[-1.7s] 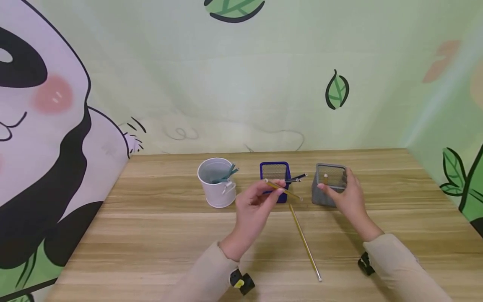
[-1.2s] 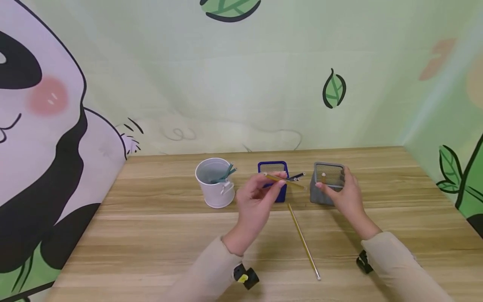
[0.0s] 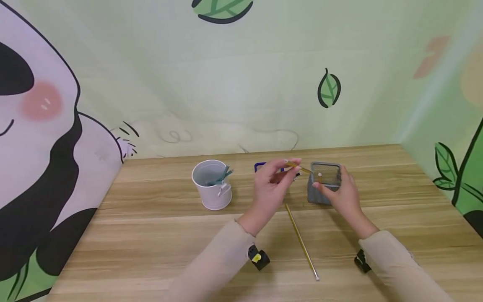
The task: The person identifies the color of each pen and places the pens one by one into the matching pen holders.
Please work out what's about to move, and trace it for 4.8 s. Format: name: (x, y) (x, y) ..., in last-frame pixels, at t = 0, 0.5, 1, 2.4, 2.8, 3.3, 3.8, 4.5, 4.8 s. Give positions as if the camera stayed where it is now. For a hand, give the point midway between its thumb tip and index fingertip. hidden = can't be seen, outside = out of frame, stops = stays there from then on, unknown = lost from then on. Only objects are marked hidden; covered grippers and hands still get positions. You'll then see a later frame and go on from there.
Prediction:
yellow pencil with eraser: (301, 168) (312, 170) (320, 175) (323, 187) (323, 185) stops
left hand: (291, 166) (303, 167) (311, 173) (316, 182) (315, 180) (315, 178) (313, 178) (313, 180) (311, 186)

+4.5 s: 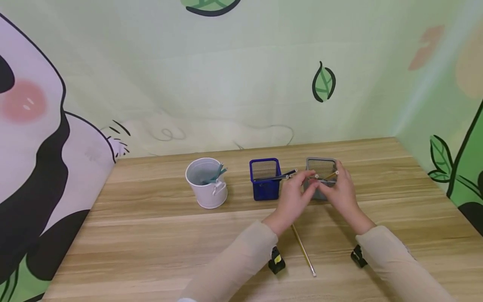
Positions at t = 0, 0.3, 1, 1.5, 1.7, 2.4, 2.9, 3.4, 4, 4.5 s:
yellow pencil with eraser: (299, 238) (299, 238) (299, 238) (299, 238) (299, 238) (298, 238) (295, 240) (293, 241) (291, 239) (289, 235)
left hand: (308, 176) (307, 183) (296, 194) (289, 206) (288, 211) (286, 216) stops

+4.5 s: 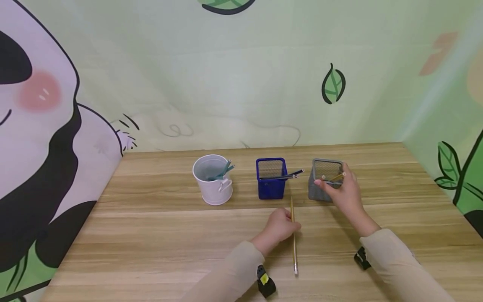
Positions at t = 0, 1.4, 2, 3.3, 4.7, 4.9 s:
yellow pencil with eraser: (294, 234) (308, 225) (312, 220) (315, 203) (319, 183) (321, 182)
left hand: (289, 219) (303, 214) (308, 212) (310, 198) (312, 182) (313, 180)

